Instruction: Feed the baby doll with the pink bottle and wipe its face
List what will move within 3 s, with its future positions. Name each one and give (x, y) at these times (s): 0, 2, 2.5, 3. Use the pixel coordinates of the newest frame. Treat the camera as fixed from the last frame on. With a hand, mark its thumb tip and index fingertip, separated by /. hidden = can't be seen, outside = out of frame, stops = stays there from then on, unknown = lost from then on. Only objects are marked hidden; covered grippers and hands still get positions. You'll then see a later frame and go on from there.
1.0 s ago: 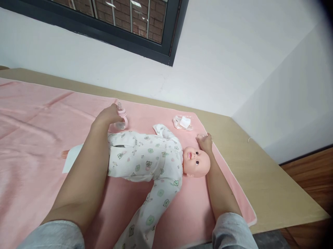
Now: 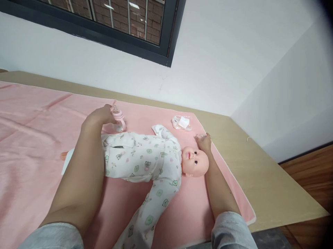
left hand: (119, 123)/(112, 108) (207, 139)/(197, 153) (206, 140)/(201, 153) (203, 135)/(198, 142)

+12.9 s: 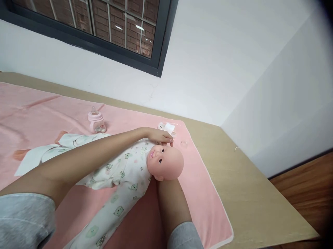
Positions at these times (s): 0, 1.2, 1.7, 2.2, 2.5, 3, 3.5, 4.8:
white wipe: (169, 129) (169, 129) (169, 129) (169, 129) (169, 129) (169, 139) (165, 137) (157, 135)
left hand: (174, 144)/(172, 149) (177, 151)/(173, 152) (177, 154)/(175, 156) (179, 140)/(176, 145) (169, 123)/(168, 129) (155, 127)/(157, 130) (156, 139)/(159, 128) (154, 132)/(157, 130)

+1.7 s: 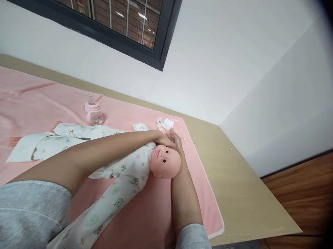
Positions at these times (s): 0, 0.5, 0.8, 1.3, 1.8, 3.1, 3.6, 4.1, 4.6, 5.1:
white wipe: (168, 124) (168, 124) (168, 124) (168, 134) (164, 132) (156, 129) (152, 151) (154, 157) (153, 155) (154, 152)
left hand: (175, 150)/(173, 152) (178, 135)/(175, 141) (170, 118)/(167, 124) (154, 121)/(156, 124) (155, 133)/(159, 123) (154, 126)/(156, 124) (152, 151)/(143, 148) (150, 154)/(144, 149) (147, 152)/(143, 150) (148, 149)/(144, 147)
right hand: (169, 132)/(169, 130) (170, 131)/(168, 132) (170, 131)/(169, 130) (169, 131)/(172, 129) (160, 125)/(160, 120) (152, 127)/(157, 113) (170, 131)/(172, 126) (170, 138)/(169, 137) stops

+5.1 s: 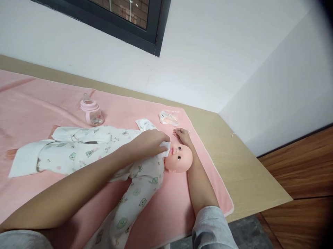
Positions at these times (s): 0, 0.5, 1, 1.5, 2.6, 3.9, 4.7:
white wipe: (165, 148) (168, 144) (170, 140) (172, 143) (170, 141) (169, 152) (170, 143)
left hand: (161, 147)/(158, 146) (165, 144)/(166, 148) (165, 141)/(169, 147) (165, 145)/(173, 152) (161, 143)/(171, 147) (164, 152)/(161, 154) (163, 145)/(166, 149)

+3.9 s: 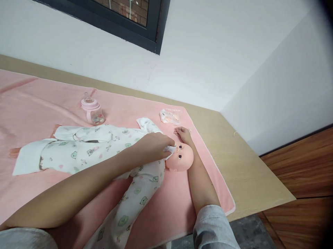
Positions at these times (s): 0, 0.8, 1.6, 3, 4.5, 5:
pink baby bottle: (93, 111) (93, 111) (93, 111) (93, 111) (87, 109) (86, 110)
clear bottle cap: hidden hidden hidden hidden (189, 123) (188, 132)
white wipe: (170, 151) (171, 142) (173, 143) (158, 122) (169, 115) (169, 115)
left hand: (164, 151)/(162, 152) (164, 143)/(167, 147) (161, 144)/(174, 149) (148, 116)/(151, 115) (90, 114)/(93, 100) (97, 115)/(95, 107)
right hand: (176, 129)/(175, 129) (176, 129)/(176, 129) (176, 130)/(175, 129) (175, 126)/(162, 125) (188, 123)/(187, 120) (184, 133)/(193, 127)

